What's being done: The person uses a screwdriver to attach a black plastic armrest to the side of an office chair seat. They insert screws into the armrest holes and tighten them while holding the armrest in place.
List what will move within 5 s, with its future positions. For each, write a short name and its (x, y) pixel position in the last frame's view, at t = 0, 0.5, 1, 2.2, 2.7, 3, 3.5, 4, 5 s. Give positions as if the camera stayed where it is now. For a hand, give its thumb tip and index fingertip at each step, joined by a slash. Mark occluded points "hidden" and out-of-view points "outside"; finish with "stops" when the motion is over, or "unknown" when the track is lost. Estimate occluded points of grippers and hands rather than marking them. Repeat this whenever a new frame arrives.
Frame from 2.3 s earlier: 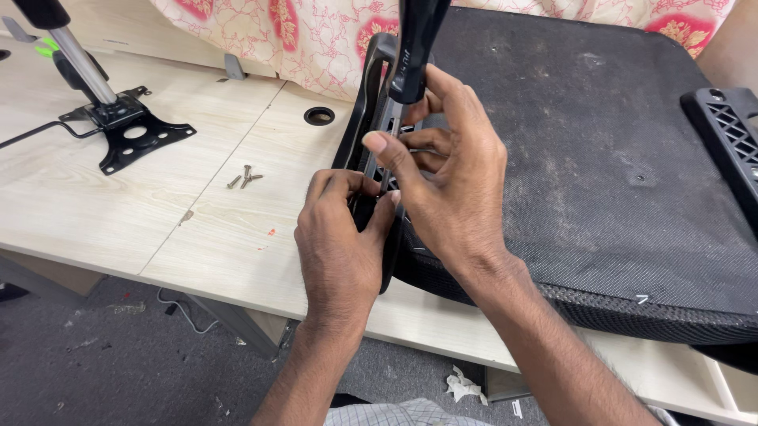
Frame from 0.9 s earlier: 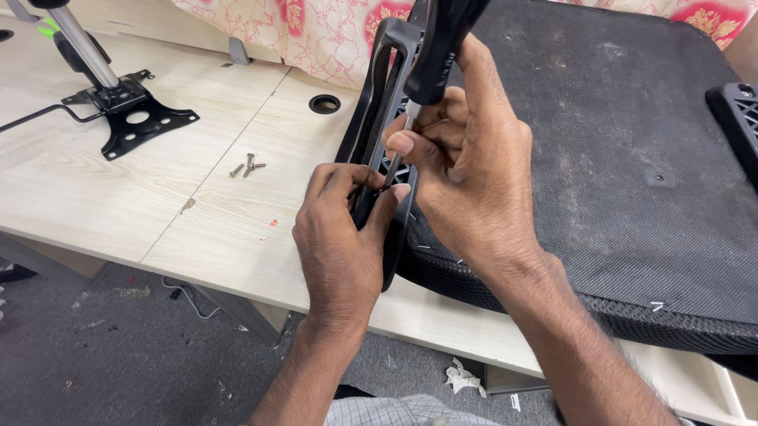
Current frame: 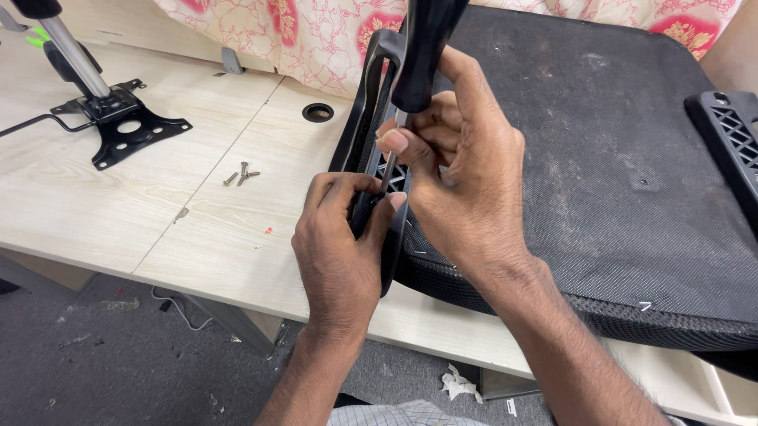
black-handled screwdriver: (413, 85) (420, 85) (414, 86) (414, 86) (423, 91) (429, 92) (401, 92) (404, 81) (413, 75)
right hand: (390, 128)/(419, 54) (380, 127)/(411, 64) (388, 125)/(415, 58) (378, 137)/(413, 58) (397, 138)/(428, 45) (377, 136)/(414, 68) (376, 136)/(397, 60) (380, 129)/(398, 64) (388, 120)/(399, 54)

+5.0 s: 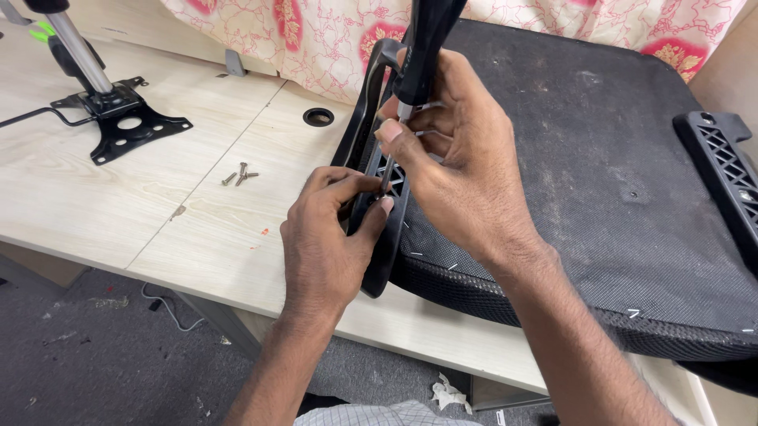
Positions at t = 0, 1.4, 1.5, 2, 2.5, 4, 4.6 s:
black-handled screwdriver: (416, 83) (428, 86) (429, 91) (408, 93) (402, 92) (465, 65) (406, 63)
silver screw: (380, 196) (372, 195) (370, 197) (370, 197) (370, 197) (377, 187) (270, 184)
left hand: (393, 202)/(382, 190) (386, 200)/(369, 200) (389, 201)/(367, 198) (392, 203)/(371, 193) (394, 204)/(372, 190) (383, 182)/(367, 183) (285, 174)/(275, 169)
right hand: (391, 123)/(404, 63) (388, 133)/(433, 36) (392, 135)/(430, 41) (364, 134)/(399, 71) (379, 130)/(404, 51) (430, 93)/(493, 1) (371, 82)/(387, 55)

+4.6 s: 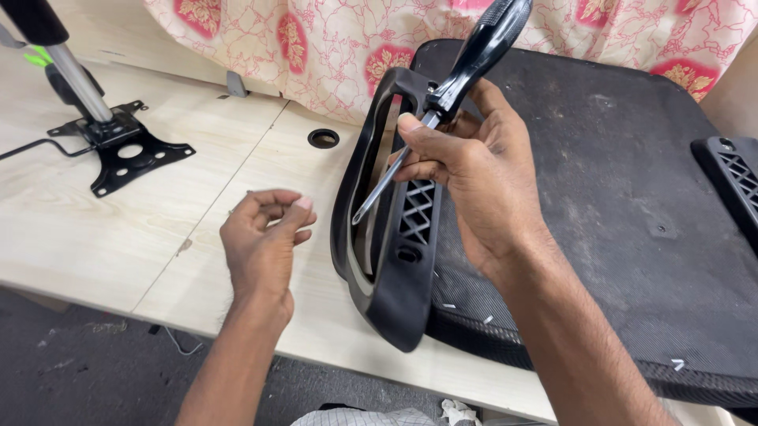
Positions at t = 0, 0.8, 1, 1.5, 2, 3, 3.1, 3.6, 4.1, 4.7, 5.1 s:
black-handled screwdriver: (445, 102) (312, 90) (307, 87) (320, 79) (465, 35) (477, 24) (479, 24) (488, 30) (481, 41) (457, 34) (467, 35)
silver screw: (289, 212) (220, 201) (225, 203) (222, 206) (237, 198) stops
left hand: (306, 205)/(296, 199) (230, 205)/(231, 205) (230, 210)/(230, 209) (236, 213)/(229, 210) (342, 154)/(339, 150) (436, 154)/(422, 146) (436, 155)/(421, 148) (434, 150)/(419, 137) (431, 150)/(417, 143) (430, 151)/(415, 145) (442, 159)/(415, 127)
right hand: (409, 123)/(423, 90) (276, 106)/(313, 80) (272, 105)/(310, 75) (288, 100)/(326, 62) (448, 49)/outside (449, 21)/(460, 19) (444, 22)/(462, 19) (450, 23)/(457, 27) (443, 25)/(478, 11) (441, 47)/outside (444, 48)/outside

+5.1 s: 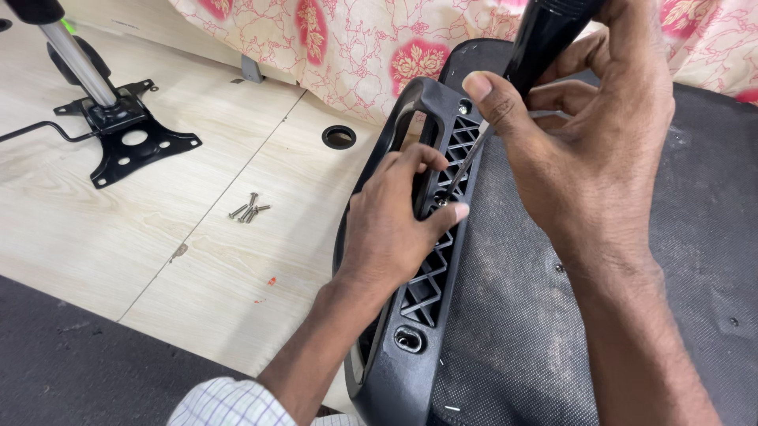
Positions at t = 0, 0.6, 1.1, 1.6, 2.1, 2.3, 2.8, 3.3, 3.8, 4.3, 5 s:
black-handled screwdriver: (522, 77) (537, 86) (536, 85) (532, 75) (528, 73) (531, 70) (530, 79) (532, 75) (537, 71) (526, 70) (526, 71)
left hand: (469, 211)/(439, 166) (473, 215)/(444, 164) (469, 210)/(444, 186) (470, 209)/(445, 190) (471, 206)/(443, 197) (472, 206)/(443, 195) (492, 204)/(449, 158) (479, 202)/(425, 198) (480, 198)/(425, 202) (480, 203)/(421, 189) (474, 201)/(425, 193)
right hand: (487, 88)/outside (523, 76)/(586, 11) (513, 79)/(584, 23) (477, 80)/(570, 22) (487, 87)/(544, 52) (480, 81)/(530, 44) (487, 114)/(505, 48) (497, 68)/outside (488, 82)/(568, 16) (494, 71)/outside (474, 74)/(534, 42)

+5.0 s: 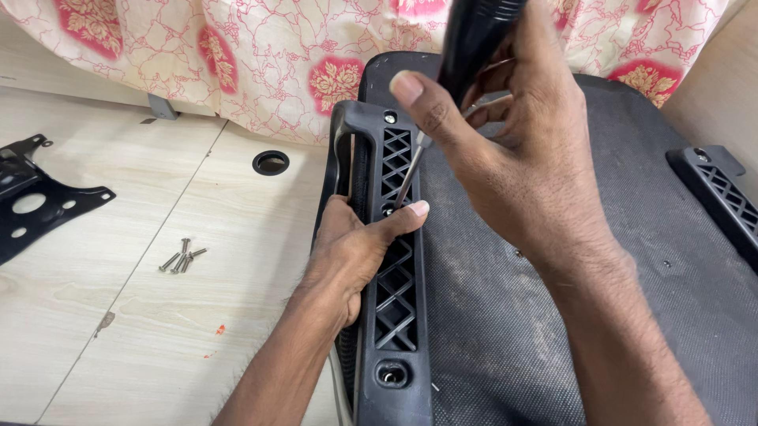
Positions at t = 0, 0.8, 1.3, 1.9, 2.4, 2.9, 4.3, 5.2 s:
black-handled screwdriver: (455, 80) (455, 97) (445, 91) (443, 97) (436, 98) (437, 114) (444, 88) (436, 78)
left hand: (429, 211)/(379, 210) (431, 217)/(381, 207) (425, 228)/(370, 171) (406, 223)/(401, 213) (411, 217)/(404, 216) (417, 216)/(404, 216) (415, 219)/(415, 216) (417, 216)/(414, 216)
right hand: (405, 89)/(457, 51) (411, 98)/(442, 61) (392, 117)/(441, 58) (401, 117)/(430, 83) (391, 153)/(424, 123) (406, 164)/(426, 97) (403, 91)/(416, 90) (406, 86)/(435, 55)

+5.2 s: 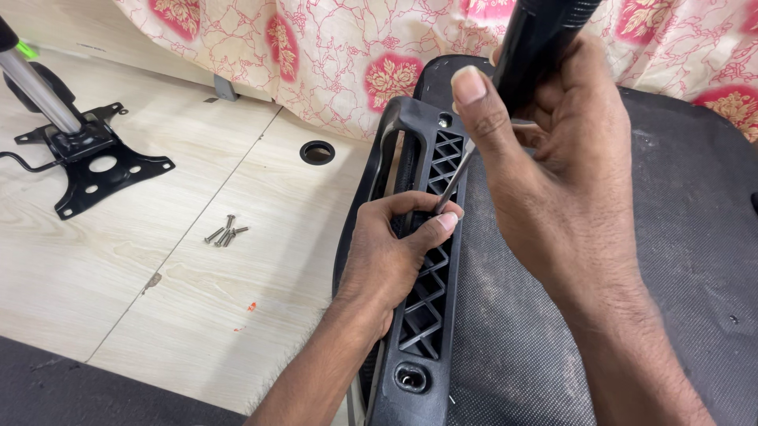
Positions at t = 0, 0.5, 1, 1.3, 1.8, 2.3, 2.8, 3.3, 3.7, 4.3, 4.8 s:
black-handled screwdriver: (509, 85) (500, 91) (512, 92) (526, 93) (502, 93) (522, 95) (505, 93) (521, 91) (500, 86) (498, 89) (479, 79)
right hand: (479, 90)/(511, 62) (452, 103)/(509, 49) (497, 114)/(516, 43) (487, 90)/(528, 51) (455, 106)/(519, 35) (502, 115)/(518, 51) (459, 106)/(528, 25) (485, 90)/(519, 56) (454, 101)/(522, 17) (440, 97)/(496, 60) (460, 104)/(512, 13)

